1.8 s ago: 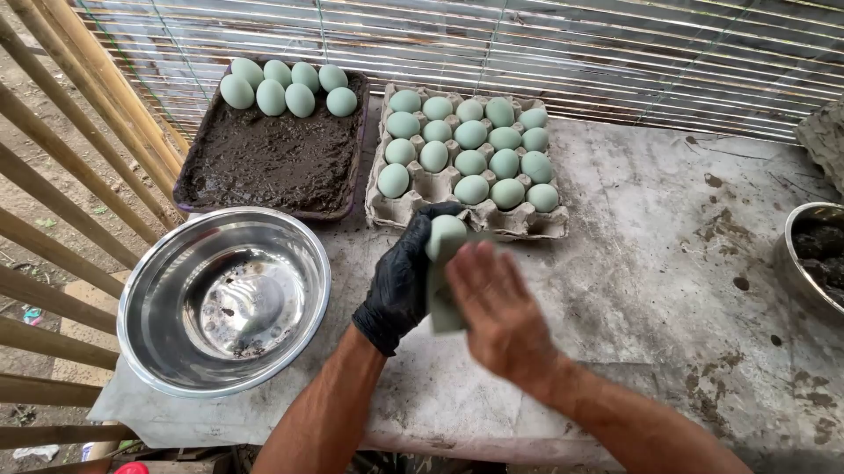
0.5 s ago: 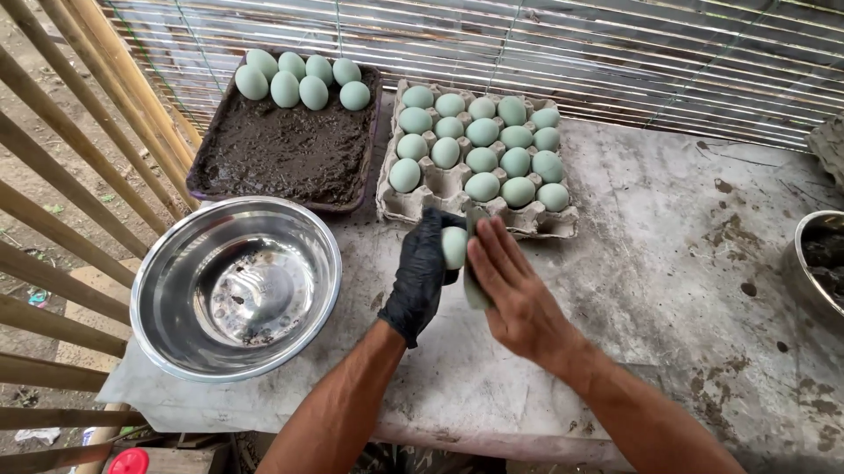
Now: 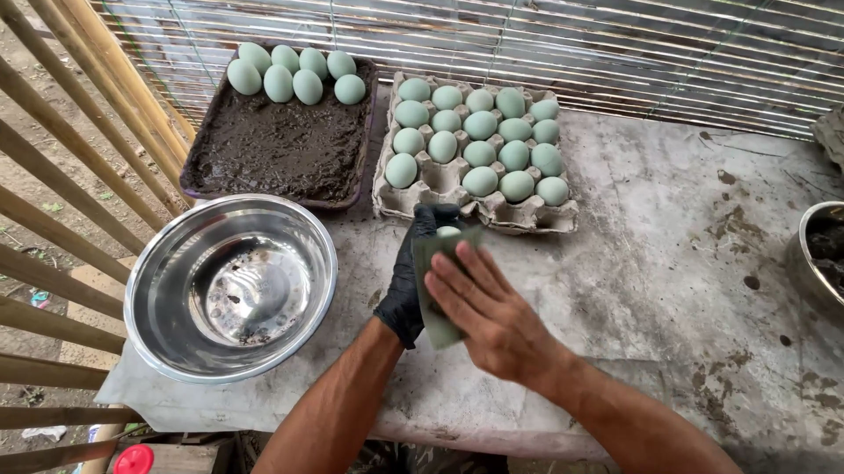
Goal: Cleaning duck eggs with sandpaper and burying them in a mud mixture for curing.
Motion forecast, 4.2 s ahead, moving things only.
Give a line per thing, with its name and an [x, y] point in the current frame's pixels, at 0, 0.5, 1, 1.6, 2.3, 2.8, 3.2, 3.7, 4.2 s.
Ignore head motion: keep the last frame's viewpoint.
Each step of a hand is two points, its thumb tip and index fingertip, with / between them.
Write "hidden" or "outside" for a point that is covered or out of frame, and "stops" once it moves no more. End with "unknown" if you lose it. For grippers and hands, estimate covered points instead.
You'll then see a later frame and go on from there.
pale green duck egg: [448, 238] [446, 244] [451, 237] [452, 245] [483, 234] [462, 235] [467, 225] [468, 247] hidden
sandpaper sheet: [442, 286] [467, 261] [442, 288] [495, 238] [469, 279] [472, 258] [461, 270] [487, 244] [465, 271]
left hand: [483, 298]/[474, 261] [461, 246]/[446, 236] [438, 201]/[468, 216] [442, 210]/[464, 217] [484, 248]/[490, 209] [458, 232]/[463, 206] [466, 245]/[464, 217] [466, 219]/[481, 209] [447, 214]/[456, 196]
right hand: [469, 310]/[429, 279] [491, 287]/[464, 244] [474, 312]/[431, 277] [509, 262]/[498, 210] [471, 307]/[452, 264] [482, 279]/[467, 235] [466, 300]/[445, 259] [485, 269]/[484, 223] [487, 298]/[461, 259]

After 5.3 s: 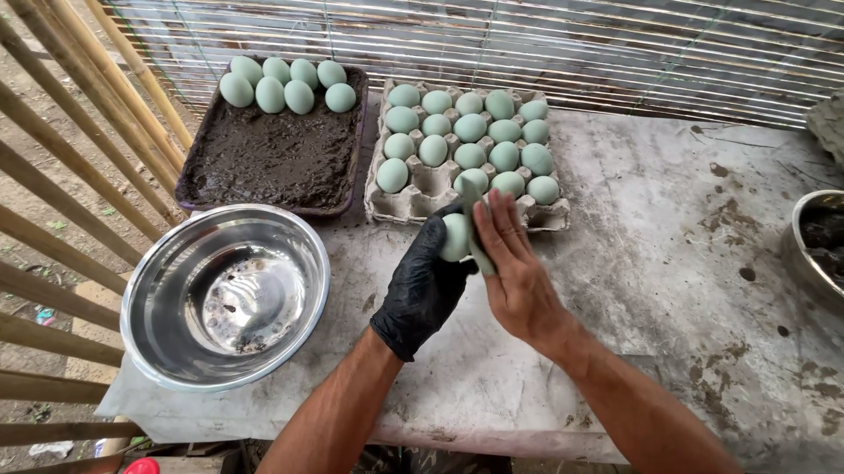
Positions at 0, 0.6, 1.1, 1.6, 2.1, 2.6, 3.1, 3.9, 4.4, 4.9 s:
pale green duck egg: [455, 237] [441, 236] [456, 237] [462, 236] [468, 236] [474, 237] [473, 235] [472, 231] [456, 234] [446, 235]
sandpaper sheet: [476, 229] [462, 239] [476, 252] [487, 234] [464, 262] [497, 237] [470, 258] [511, 235] [520, 238] [449, 269]
left hand: [444, 214]/[461, 200] [437, 199]/[464, 199] [480, 244]/[464, 207] [492, 248]/[464, 205] [463, 239]/[446, 210] [494, 254]/[476, 214] [484, 253]/[469, 219] [481, 245]/[470, 207] [435, 214]/[459, 205] [429, 220]/[452, 207]
right hand: [483, 253]/[473, 207] [482, 267]/[456, 224] [493, 276]/[465, 236] [509, 258]/[480, 219] [488, 284]/[445, 258] [508, 260]/[479, 217] [495, 276]/[458, 245] [521, 252]/[498, 208] [529, 246]/[512, 211] [466, 278]/[449, 249]

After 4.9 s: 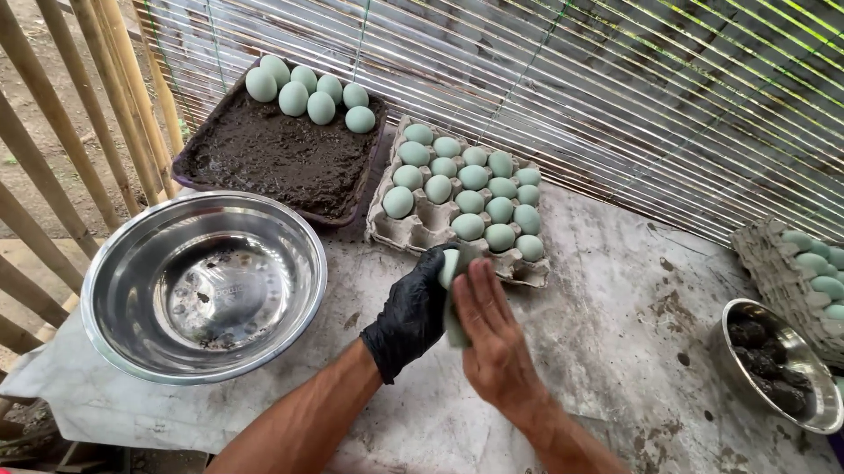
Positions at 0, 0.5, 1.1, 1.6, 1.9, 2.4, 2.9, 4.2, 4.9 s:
sandpaper sheet: [456, 300] [473, 280] [461, 281] [454, 296] [454, 299] [481, 270] [454, 302] stops
left hand: [437, 251]/[459, 244] [439, 252]/[455, 238] [438, 252]/[468, 244] [449, 262]/[459, 245] [463, 250]/[466, 235] [457, 263]/[459, 257] [452, 250]/[468, 246] [438, 241]/[455, 245] [458, 250]/[468, 255]
right hand: [465, 313]/[465, 281] [477, 301]/[481, 261] [477, 305]/[459, 267] [466, 325]/[434, 289] [464, 326]/[435, 292] [489, 297]/[476, 253] [450, 328]/[444, 297] [463, 336]/[424, 299] [468, 333]/[433, 300]

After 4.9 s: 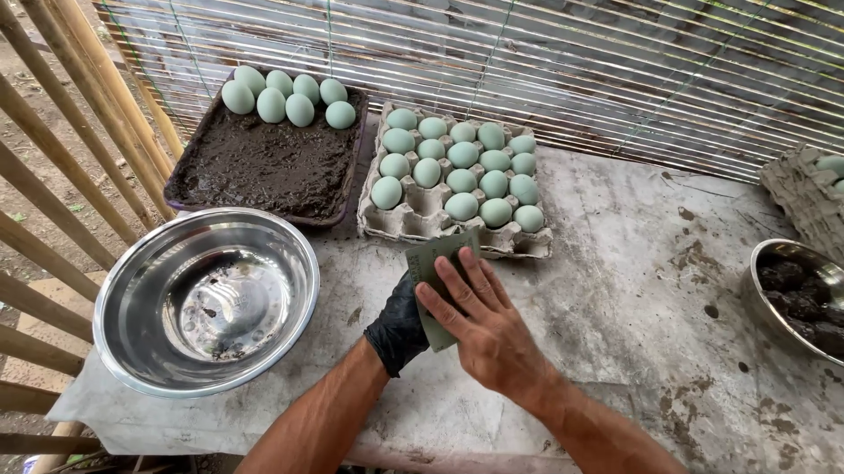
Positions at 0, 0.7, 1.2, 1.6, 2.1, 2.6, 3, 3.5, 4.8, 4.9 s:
pale green duck egg: hidden hidden [461, 264] [453, 262] [433, 249] [415, 238] [433, 239] [430, 233] [321, 120] [321, 121]
sandpaper sheet: [440, 286] [441, 286] [478, 247] [469, 257] [506, 245] [479, 306] [484, 312] [494, 309] stops
left hand: [443, 234]/[456, 238] [462, 238]/[468, 244] [454, 242]/[462, 247] [442, 238]/[454, 250] [418, 223]/[432, 228] [424, 231]/[408, 208] [450, 243]/[431, 210] [447, 238]/[424, 212] [319, 116]/[315, 114] [316, 108]/[316, 115]
right hand: [462, 316]/[418, 289] [469, 313]/[430, 280] [490, 277]/[476, 230] [483, 283]/[466, 237] [525, 259]/[517, 247] [487, 289]/[501, 265] [490, 294]/[518, 280] [455, 324]/[448, 315] [440, 348]/[437, 331] [440, 348]/[437, 331]

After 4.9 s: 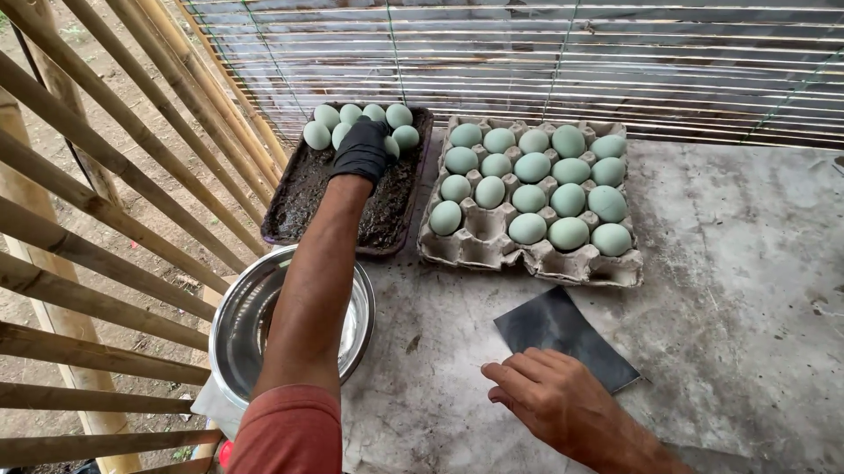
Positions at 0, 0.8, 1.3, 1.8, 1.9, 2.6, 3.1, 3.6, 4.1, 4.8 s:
empty stainless steel bowl: [293, 328] [293, 328] [293, 328] [295, 328] [294, 328] [393, 363] [391, 361] [395, 358] [397, 357] [399, 350]
left hand: [385, 135]/[386, 141] [250, 188]/[276, 170] [241, 225]/[237, 228] [267, 228]/[266, 229] [263, 227]/[265, 229] [199, 239]/[208, 232] [215, 242]/[216, 237] [209, 255]/[219, 235] [182, 242]/[170, 226] [351, 167]/[370, 143]
right hand: [492, 393]/[488, 375] [492, 388]/[491, 366] [540, 313]/[542, 306] [366, 304]/[382, 302] [358, 317]/[374, 299] [459, 346]/[448, 312] [459, 342]/[459, 292] [464, 340]/[464, 292] [458, 339]/[452, 301] [471, 358]/[457, 340]

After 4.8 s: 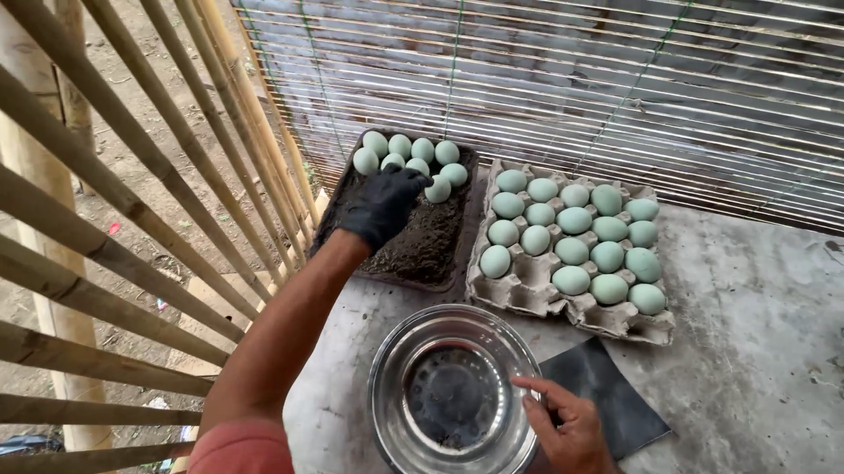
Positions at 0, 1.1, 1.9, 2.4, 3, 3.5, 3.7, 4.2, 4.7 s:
pale green duck egg: [438, 188] [438, 191] [340, 200] [363, 202] [365, 199] [371, 206] [378, 210] [387, 212] [387, 211]
left hand: [412, 201]/[433, 180] [438, 197]/[428, 193] [347, 206]/[338, 186] [368, 209]/[362, 188] [367, 193]/[360, 186] [369, 195]/[362, 204] [380, 196]/[374, 190] [384, 212]/[387, 196] [396, 217]/[371, 214]

